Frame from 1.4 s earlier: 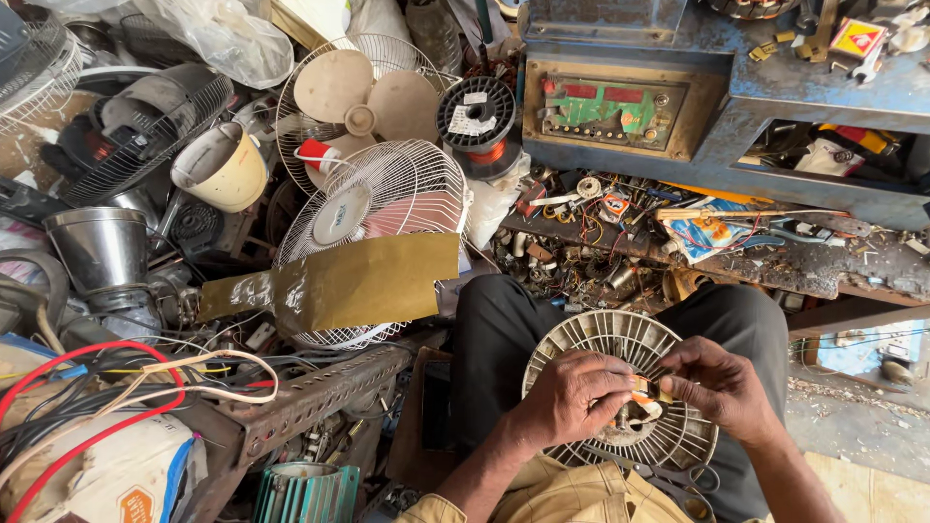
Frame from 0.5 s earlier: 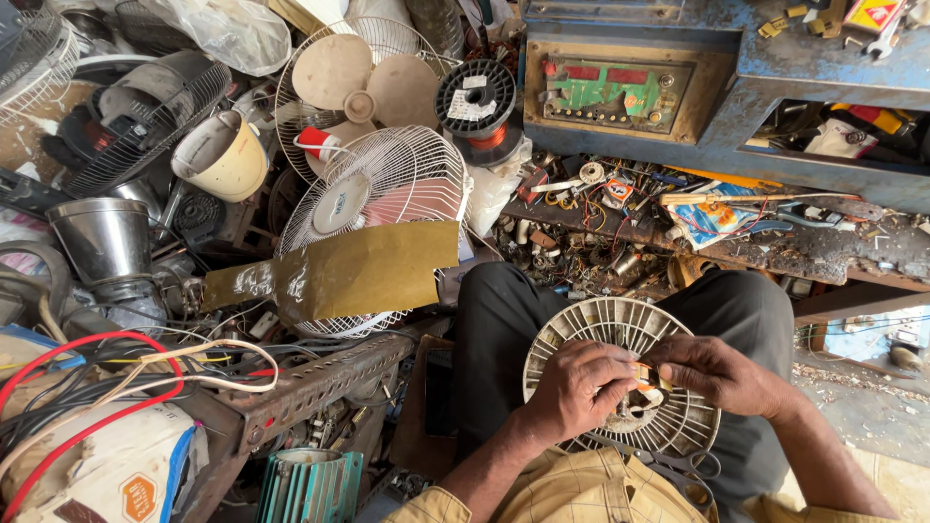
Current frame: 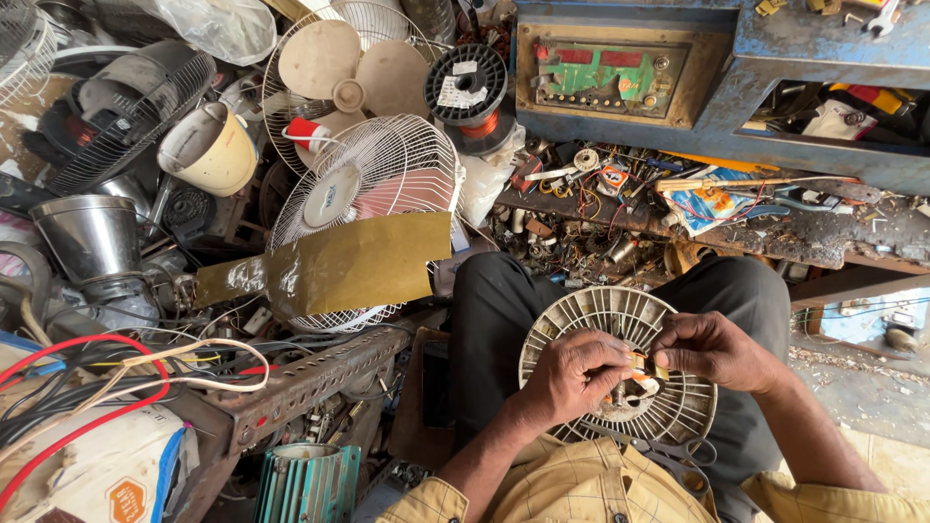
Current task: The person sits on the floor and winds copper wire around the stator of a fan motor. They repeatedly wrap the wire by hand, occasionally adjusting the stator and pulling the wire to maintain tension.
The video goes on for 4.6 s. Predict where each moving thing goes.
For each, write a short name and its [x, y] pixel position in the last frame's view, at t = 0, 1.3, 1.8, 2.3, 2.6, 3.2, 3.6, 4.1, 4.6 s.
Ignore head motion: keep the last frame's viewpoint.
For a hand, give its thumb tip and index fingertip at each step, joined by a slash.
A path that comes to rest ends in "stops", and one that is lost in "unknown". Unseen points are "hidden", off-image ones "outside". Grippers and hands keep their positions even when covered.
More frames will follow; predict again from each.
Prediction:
fan motor stator with copper coils: [632, 379] [620, 367] [618, 369] [614, 382] [610, 390] [610, 388] [621, 392] [621, 380] [599, 381]
thin copper wire: hidden hidden hidden [646, 305] [620, 276] [640, 303] [673, 302] hidden hidden
left hand: [632, 377]/[622, 365] [586, 337]/[586, 339] [585, 337]/[585, 337] [634, 326]/[625, 317] [619, 357]/[622, 357] [641, 342]/[630, 334] [617, 413]/[616, 398] [628, 351]/[639, 351] [644, 361]/[642, 347]
right hand: [654, 359]/[651, 363] [647, 336]/[648, 334] [644, 337]/[645, 334] [651, 311]/[655, 299] [641, 416]/[624, 402] [649, 320]/[652, 312] [668, 366]/[670, 360] [659, 429]/[640, 419] [648, 382]/[649, 381]

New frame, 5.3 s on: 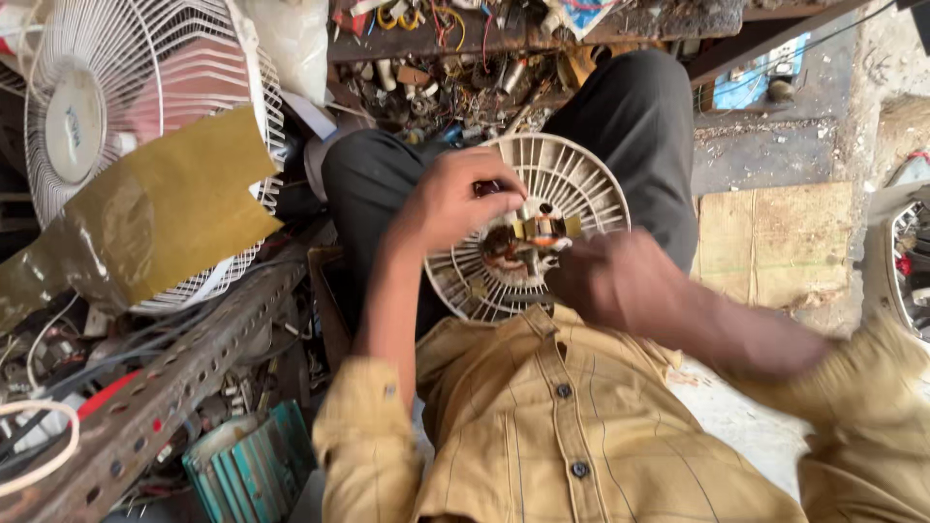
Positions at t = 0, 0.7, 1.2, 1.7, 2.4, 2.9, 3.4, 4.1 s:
fan motor stator with copper coils: [525, 243] [537, 238] [516, 246] [534, 241] [530, 238] [539, 232] [535, 226] [544, 225]
thin copper wire: [520, 116] [519, 116] [518, 116] [537, 126] [545, 123] [556, 127] [582, 98] hidden
left hand: [546, 198]/[545, 188] [532, 192]/[543, 189] [548, 211]/[547, 204] [538, 172]/[529, 166] [545, 172]/[529, 169] [532, 258]/[532, 246] [541, 234]/[521, 183] [561, 234]/[558, 201]
right hand: [574, 261]/[570, 262] [581, 290]/[558, 278] [565, 241]/[554, 228] [557, 137]/[566, 131] [571, 135]/[575, 135] [570, 177]/[572, 167] [576, 144]/[580, 135] [569, 193]/[536, 167]

